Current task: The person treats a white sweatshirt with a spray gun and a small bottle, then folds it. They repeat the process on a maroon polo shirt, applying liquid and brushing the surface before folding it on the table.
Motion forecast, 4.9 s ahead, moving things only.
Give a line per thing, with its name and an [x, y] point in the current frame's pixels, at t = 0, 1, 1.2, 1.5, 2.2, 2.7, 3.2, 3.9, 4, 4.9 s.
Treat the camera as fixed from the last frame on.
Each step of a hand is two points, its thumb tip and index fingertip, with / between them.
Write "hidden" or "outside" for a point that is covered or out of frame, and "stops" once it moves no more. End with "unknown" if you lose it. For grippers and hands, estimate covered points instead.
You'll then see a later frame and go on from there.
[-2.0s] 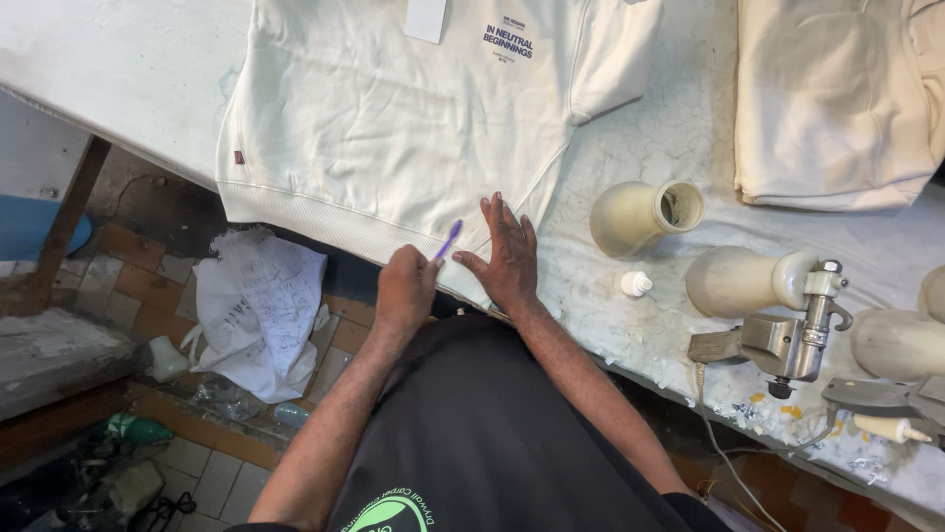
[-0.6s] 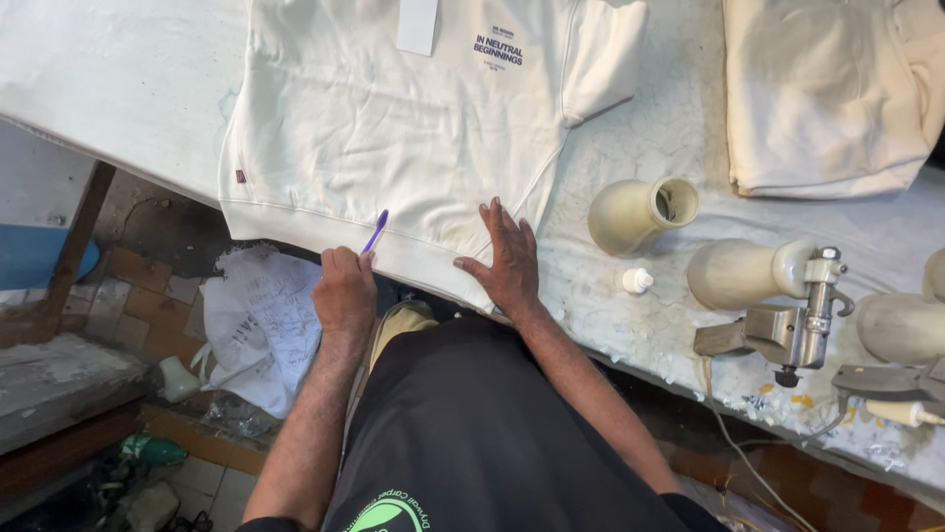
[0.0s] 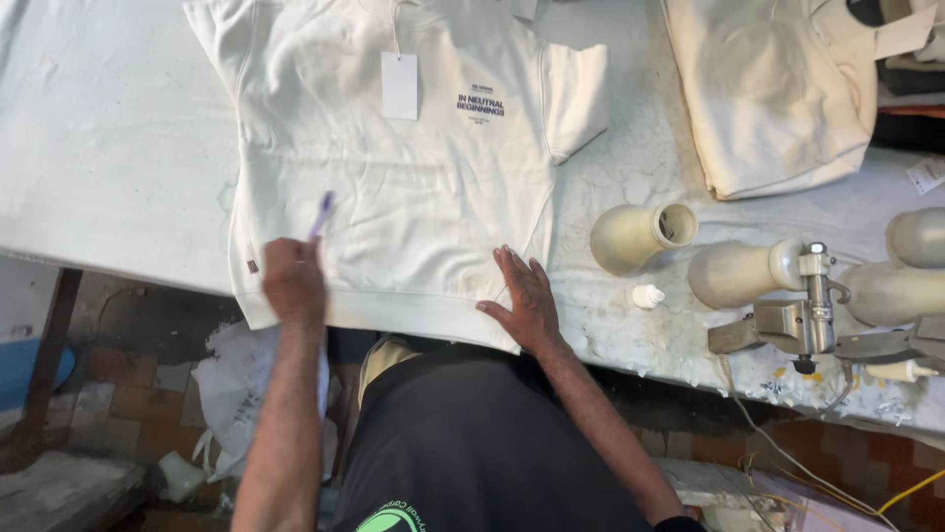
purple toothbrush: [313, 233] [87, 197] stops
cream-white sweatshirt with chest print: [399, 170] [397, 170] [391, 170] [393, 181] [435, 249] [437, 295] [399, 392] [349, 402] [355, 307] [409, 230]
left hand: [314, 231]/[303, 243] [175, 53]/[164, 22] [254, 37]/outside [294, 78]/[278, 67] [462, 126]/[496, 76] [514, 243]/[550, 248] [320, 384]/[339, 349] [131, 382]/[98, 378] [143, 265]/[100, 266] [253, 244]/[230, 241]
right hand: [471, 305]/[502, 240] [414, 309]/[428, 275] [448, 285]/[457, 268] [441, 271]/[440, 261] [414, 354]/[432, 309] [443, 449]/[434, 407] [522, 505]/[501, 460] [580, 409]/[563, 368] [580, 300]/[579, 264] [519, 299]/[547, 289]

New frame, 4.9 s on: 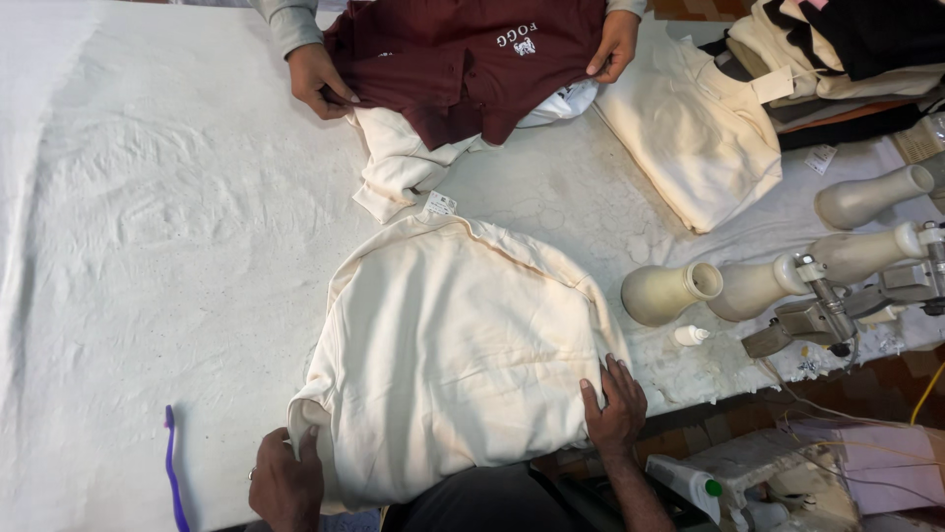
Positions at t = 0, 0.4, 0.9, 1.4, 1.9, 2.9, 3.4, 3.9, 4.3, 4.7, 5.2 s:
left hand: [313, 429]/[285, 436] [308, 429]/[291, 434] [292, 427]/[276, 437] [280, 420]/[264, 428] [273, 417]/[255, 428] [302, 435]/[294, 450] [44, 357]/[13, 309] [55, 335]/outside [399, 399]/[429, 358] [405, 404]/[382, 369] [417, 376]/[400, 354]
right hand: [580, 378]/[598, 359] [584, 380]/[601, 363] [582, 380]/[598, 362] [577, 381]/[593, 359] [576, 382]/[591, 360] [570, 383]/[587, 357] [570, 376]/[589, 351] [578, 365]/[594, 351] [619, 372]/[626, 353] [583, 422]/[627, 408] [570, 416]/[605, 405]

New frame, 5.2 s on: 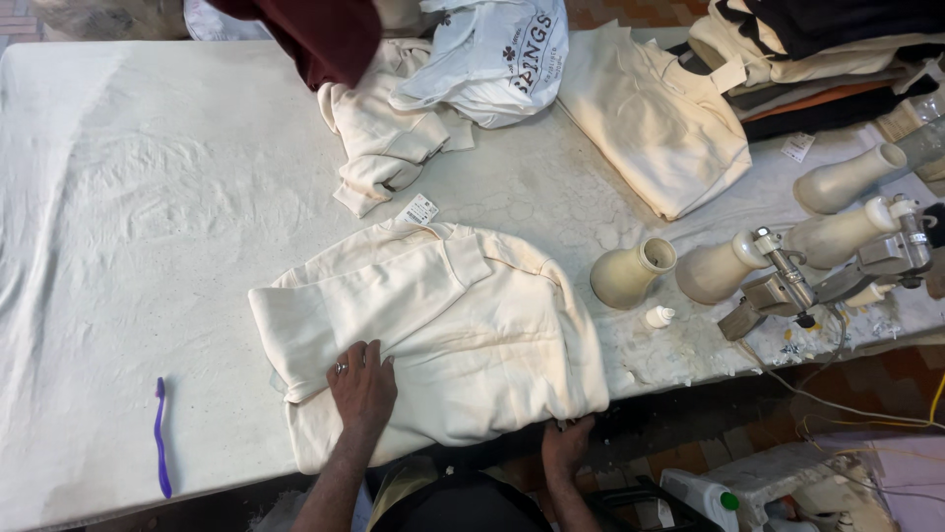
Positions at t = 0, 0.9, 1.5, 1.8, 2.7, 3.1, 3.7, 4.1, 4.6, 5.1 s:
cream-white sweatshirt with chest print: [436, 340] [421, 333] [459, 294] [448, 306] [418, 317] [429, 335] [443, 387] [452, 408] [428, 351] [408, 324]
left hand: [392, 361]/[376, 341] [433, 255]/[440, 245] [477, 230]/[461, 174] [472, 280]/[460, 253] [451, 417]/[446, 369] [344, 481]/[321, 457] [326, 510]/[334, 507] outside [264, 356]/[267, 335] [348, 385]/[315, 362]
right hand: [548, 406]/[584, 396] [802, 443]/[768, 403] [884, 235]/[809, 247] [766, 190]/[721, 200] [527, 403]/[532, 380] [581, 401]/[590, 394] [607, 424]/[591, 417] [616, 465]/[614, 462] [579, 282]/[590, 249] [528, 337]/[546, 306]

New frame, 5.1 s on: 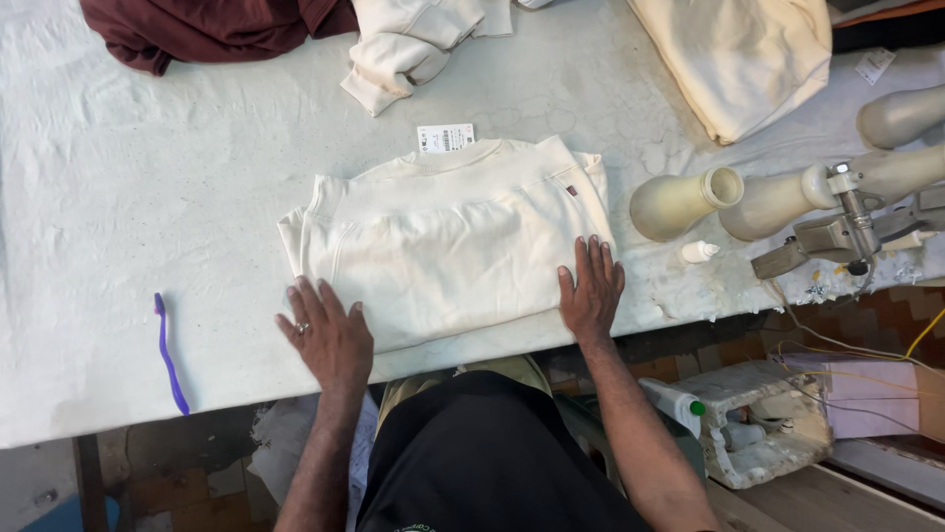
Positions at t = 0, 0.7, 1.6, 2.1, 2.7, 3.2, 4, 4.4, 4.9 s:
purple toothbrush: [165, 353] [165, 353] [372, 254] [375, 258] [360, 253] [331, 259] [336, 266] [212, 280] [211, 284]
left hand: [363, 301]/[326, 276] [369, 263]/[344, 234] [368, 259]/[359, 272] [371, 261]/[361, 277] [350, 247]/[338, 260] [343, 261]/[331, 277] [321, 264]/[311, 281] [222, 275]/[222, 296] [349, 293]/[297, 287]
right hand: [557, 261]/[580, 229] [559, 263]/[578, 232] [375, 264]/[386, 186] [376, 266]/[387, 186] [377, 264]/[387, 185] [380, 262]/[388, 184] [381, 260]/[391, 187] [424, 294]/[423, 242] [555, 231]/[610, 205]

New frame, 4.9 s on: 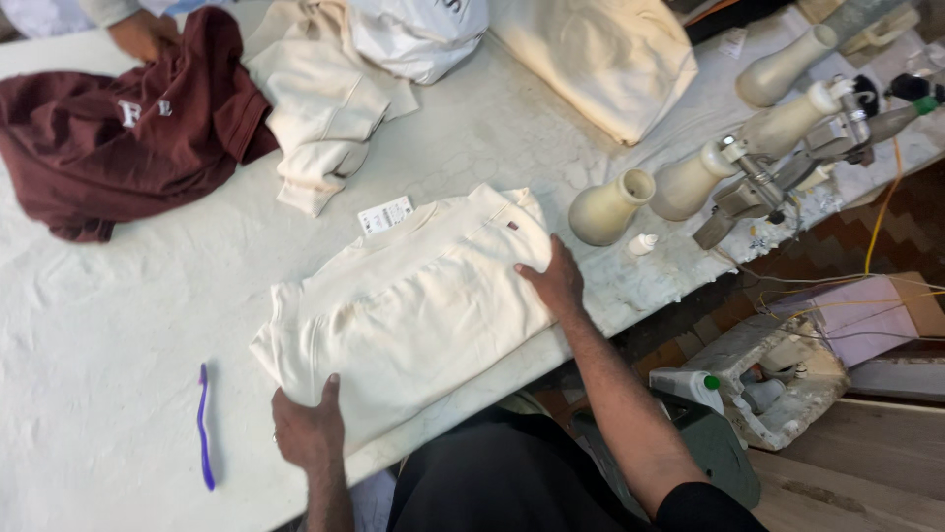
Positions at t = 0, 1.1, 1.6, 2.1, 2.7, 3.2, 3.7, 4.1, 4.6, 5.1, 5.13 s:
purple toothbrush: [201, 426] [201, 426] [201, 426] [201, 426] [191, 411] [12, 443] stops
cream-white sweatshirt with chest print: [413, 313] [603, 52] stops
maroon polo shirt: [130, 133] [130, 133] [130, 133] [130, 133] [130, 133] [140, 124] [216, 220] [337, 287] [320, 298] [385, 345] [388, 346]
left hand: [337, 384]/[285, 395] [522, 107]/[518, 54] [422, 394]/[395, 375] [386, 361]/[364, 341] [209, 413]/[197, 427] [100, 213]/[64, 205] [358, 348]/[360, 343] [303, 383]/[267, 364] [277, 369]/[265, 354] [341, 500]/[324, 496] [344, 508]/[326, 506]
right hand: [510, 265]/[551, 228] [708, 120]/[740, 90] unknown

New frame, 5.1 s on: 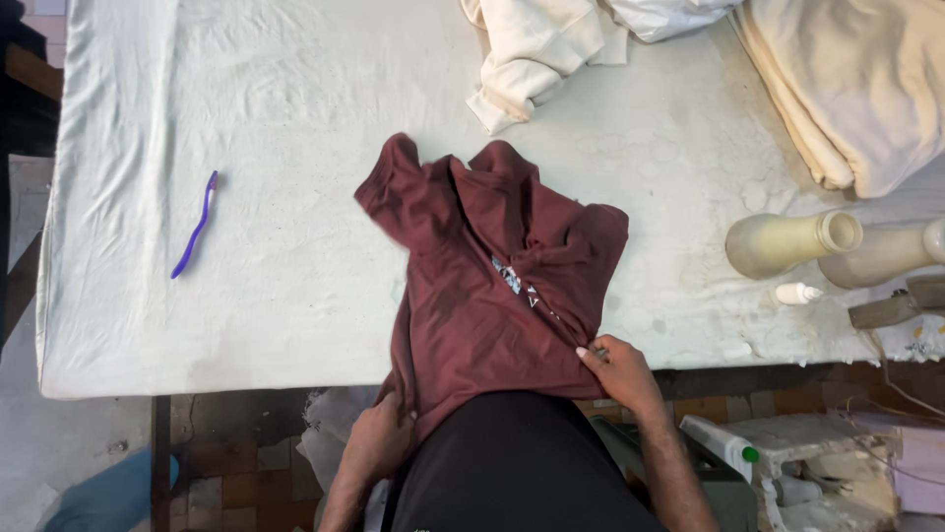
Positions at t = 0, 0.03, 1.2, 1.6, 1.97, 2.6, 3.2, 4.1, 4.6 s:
maroon polo shirt: [495, 281] [498, 283] [492, 356] [489, 222] [498, 229] [482, 285] [480, 268] [485, 261] [510, 311]
left hand: [411, 396]/[395, 386] [410, 404]/[393, 394] [62, 260]/[83, 253] [366, 313]/[319, 296] [367, 358]/[355, 362] [375, 374]/[370, 366] [449, 264]/[449, 252] [448, 210]/[445, 201] [477, 403]/[492, 380]

